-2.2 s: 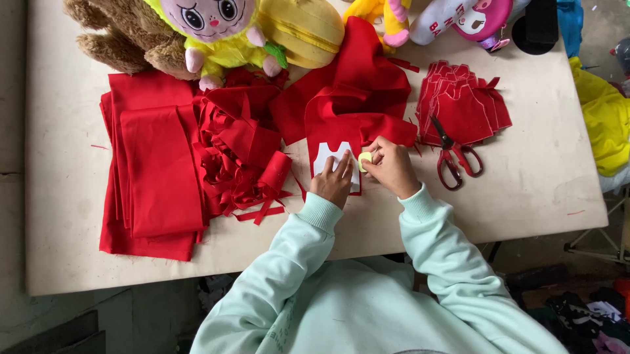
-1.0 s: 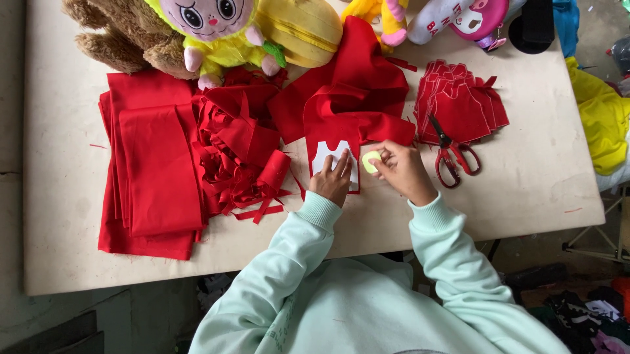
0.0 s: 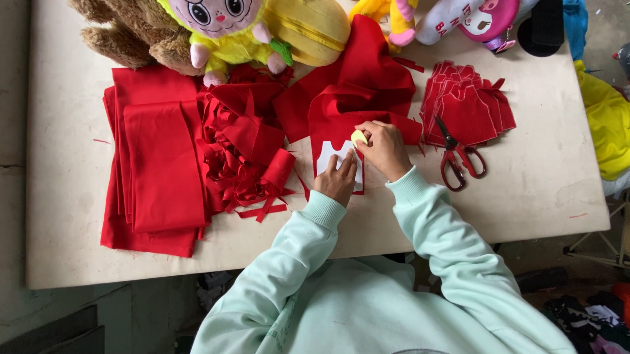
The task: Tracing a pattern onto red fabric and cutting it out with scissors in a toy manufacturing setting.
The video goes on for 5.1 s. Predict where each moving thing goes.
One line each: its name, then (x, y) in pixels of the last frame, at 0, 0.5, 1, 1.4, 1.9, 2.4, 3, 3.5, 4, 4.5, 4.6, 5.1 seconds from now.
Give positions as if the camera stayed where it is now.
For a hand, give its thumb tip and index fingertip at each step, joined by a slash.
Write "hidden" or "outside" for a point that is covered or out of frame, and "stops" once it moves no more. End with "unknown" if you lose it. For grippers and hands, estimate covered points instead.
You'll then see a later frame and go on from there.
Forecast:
yellow tailor's chalk: (359, 139) (352, 129) (349, 134) (348, 135) (350, 135) (349, 134) (351, 133) (348, 134) (346, 138) (343, 148) (340, 148) (348, 134)
right hand: (358, 143)/(355, 130) (353, 134)/(351, 126) (350, 137)/(349, 133) (350, 138)/(348, 134) (352, 138)/(351, 134) (351, 136)/(350, 134) (354, 136)/(348, 130) (352, 135)/(347, 134) (349, 135)/(349, 140) (346, 140)/(344, 147) (345, 143)/(344, 147) (352, 135)/(349, 135)

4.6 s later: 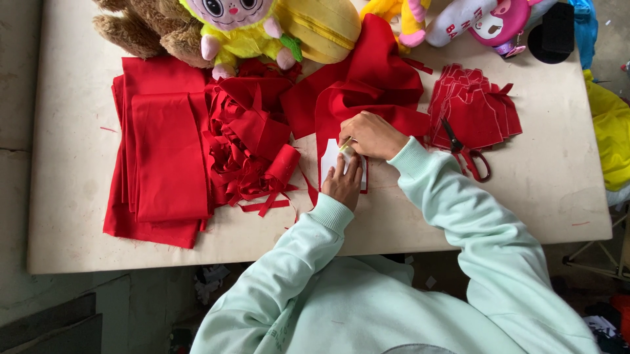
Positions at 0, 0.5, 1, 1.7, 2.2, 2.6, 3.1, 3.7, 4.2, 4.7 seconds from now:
yellow tailor's chalk: (346, 147) (354, 133) (352, 138) (354, 135) (347, 146) (345, 137) (344, 143) (347, 134) (344, 139) (343, 132)
right hand: (351, 142)/(350, 146) (359, 133)/(355, 134) (356, 133)/(353, 140) (357, 133)/(355, 135) (351, 142)/(348, 146) (350, 139)/(345, 137) (346, 144)/(342, 140) (348, 136)/(343, 125) (342, 141)/(339, 132) (341, 133)/(339, 123)

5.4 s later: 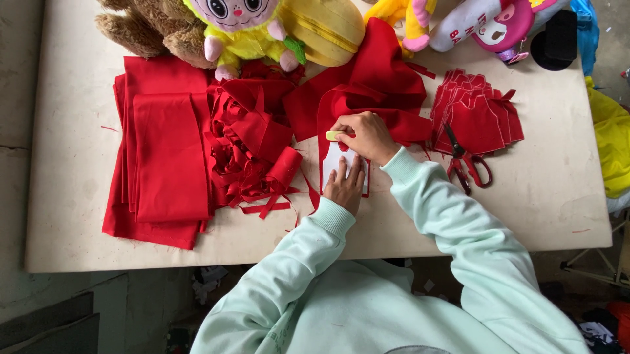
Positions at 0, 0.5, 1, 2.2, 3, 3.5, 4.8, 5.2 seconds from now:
yellow tailor's chalk: (334, 136) (334, 137) (333, 137) (332, 137) (332, 144) (329, 155) (325, 158) (322, 159)
right hand: (337, 138)/(333, 132) (338, 141)/(338, 135) (338, 141)/(338, 136) (336, 136)/(333, 135) (336, 137)/(338, 141) (333, 146)/(334, 152) (327, 153)/(326, 156) (327, 156)/(325, 156)

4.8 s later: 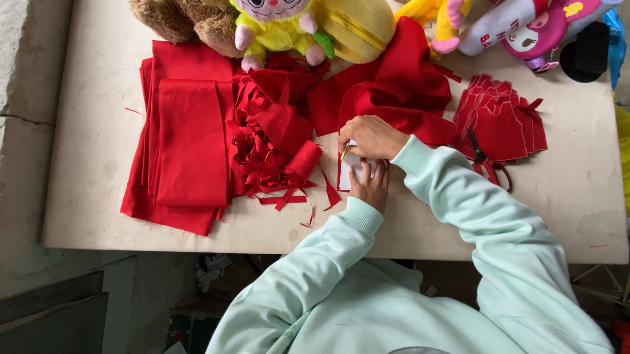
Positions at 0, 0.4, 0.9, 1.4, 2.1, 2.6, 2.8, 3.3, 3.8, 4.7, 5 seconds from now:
yellow tailor's chalk: (345, 153) (342, 154) (344, 151) (340, 154) (342, 170) (340, 189) (336, 185) (377, 138) (375, 152) (341, 169) (338, 183)
white paper pattern template: (360, 169) (361, 169) (360, 168) (360, 168) (349, 174) (362, 164) (359, 164) (361, 164) (361, 165) (346, 179) (354, 170)
right hand: (348, 149)/(346, 151) (347, 151)/(345, 151) (349, 148)/(347, 149) (347, 152)/(345, 150) (347, 166)/(343, 168) (340, 184)/(340, 189) (339, 183)/(337, 185) (380, 143)/(379, 132) (382, 152)/(376, 150) (344, 163)/(345, 166) (341, 179)/(339, 184)

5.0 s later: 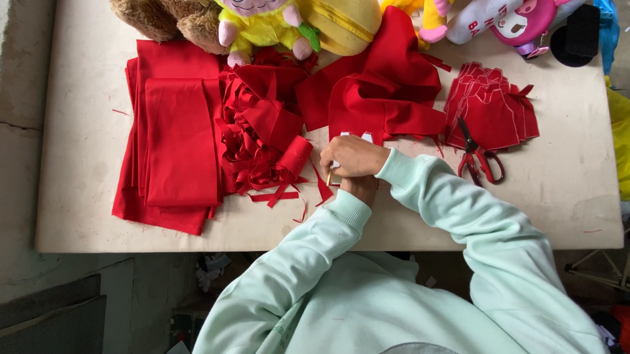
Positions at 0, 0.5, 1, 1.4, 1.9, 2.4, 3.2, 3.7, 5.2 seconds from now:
yellow tailor's chalk: (330, 178) (333, 164) (331, 167) (334, 167) (358, 128) (382, 182) (367, 186) (340, 184) (413, 168)
white paper pattern template: (346, 164) (338, 175) (338, 174) (337, 175) (355, 159) (357, 163) (357, 163) (358, 156) (353, 161)
left hand: (363, 181)/(369, 166) (364, 181)/(370, 165) (363, 181)/(367, 173) (363, 182)/(367, 173) (359, 168)/(367, 158) (343, 167)/(357, 159) (345, 168)/(357, 159) (346, 168)/(356, 160) (355, 189)/(362, 161)
right hand: (332, 173)/(331, 179) (336, 160)/(335, 162) (334, 161)/(336, 164) (332, 158)/(335, 164) (364, 133)/(360, 128) (389, 186)/(384, 182) (374, 189)/(371, 187) (342, 186)/(343, 186) (414, 170)/(416, 159)

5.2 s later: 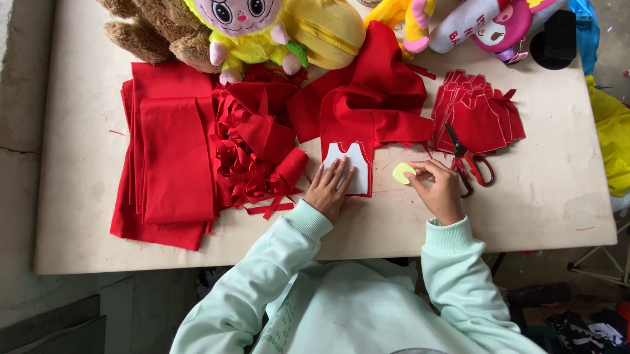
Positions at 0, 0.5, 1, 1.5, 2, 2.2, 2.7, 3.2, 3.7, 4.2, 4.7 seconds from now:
white paper pattern template: (346, 168) (302, 158) (297, 151) hidden hidden hidden hidden hidden hidden hidden hidden
red-handled scissors: (465, 157) (462, 157) (464, 157) (455, 162) (418, 182) (414, 184) (407, 172) (407, 170) stops
large crumpled red fabric piece: (363, 102) (363, 102) (363, 102) (363, 105) (360, 109) (361, 116) stops
left hand: (350, 196)/(355, 168) (313, 180)/(300, 154) (335, 197)/(315, 167) (364, 214)/(357, 192) (375, 212)/(359, 193) (377, 228)/(359, 205) (367, 228)/(374, 201) (335, 166)/(318, 130) (348, 180)/(347, 149) stops
right hand: (405, 175)/(407, 164) (461, 167)/(466, 160) (464, 171)/(477, 156) (445, 176)/(466, 150) (418, 173)/(411, 188) (410, 184)/(409, 194) (411, 178)/(407, 176) (407, 181)/(417, 182) (408, 179)/(415, 182) (414, 177)/(412, 182) (415, 175)/(416, 178)

